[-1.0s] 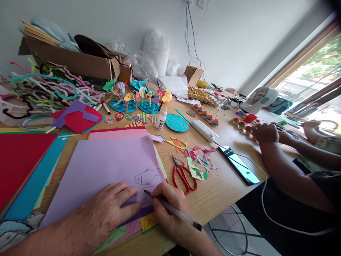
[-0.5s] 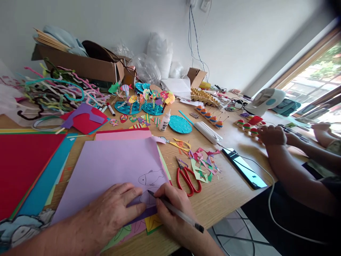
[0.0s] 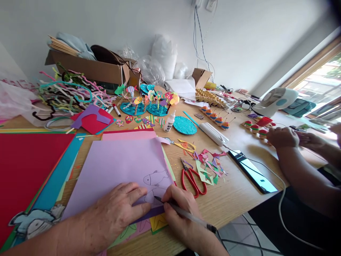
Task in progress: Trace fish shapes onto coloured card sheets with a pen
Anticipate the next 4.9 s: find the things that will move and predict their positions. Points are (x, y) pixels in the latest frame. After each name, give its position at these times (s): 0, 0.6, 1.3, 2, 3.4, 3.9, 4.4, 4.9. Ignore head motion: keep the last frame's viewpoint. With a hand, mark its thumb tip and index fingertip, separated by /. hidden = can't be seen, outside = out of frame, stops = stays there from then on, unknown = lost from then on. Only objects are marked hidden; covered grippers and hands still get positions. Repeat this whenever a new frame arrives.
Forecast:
left hand: (139, 208)/(149, 208) (136, 206)/(151, 206) (132, 203)/(150, 206) (131, 202)/(149, 207) (136, 210)/(147, 210) (131, 207)/(147, 209) (126, 207)/(149, 207) (128, 206)/(149, 208)
right hand: (170, 205)/(166, 208) (172, 212)/(169, 213) (171, 212)/(168, 214) (167, 209)/(162, 210) (166, 205)/(162, 209) (167, 207)/(162, 209) stops

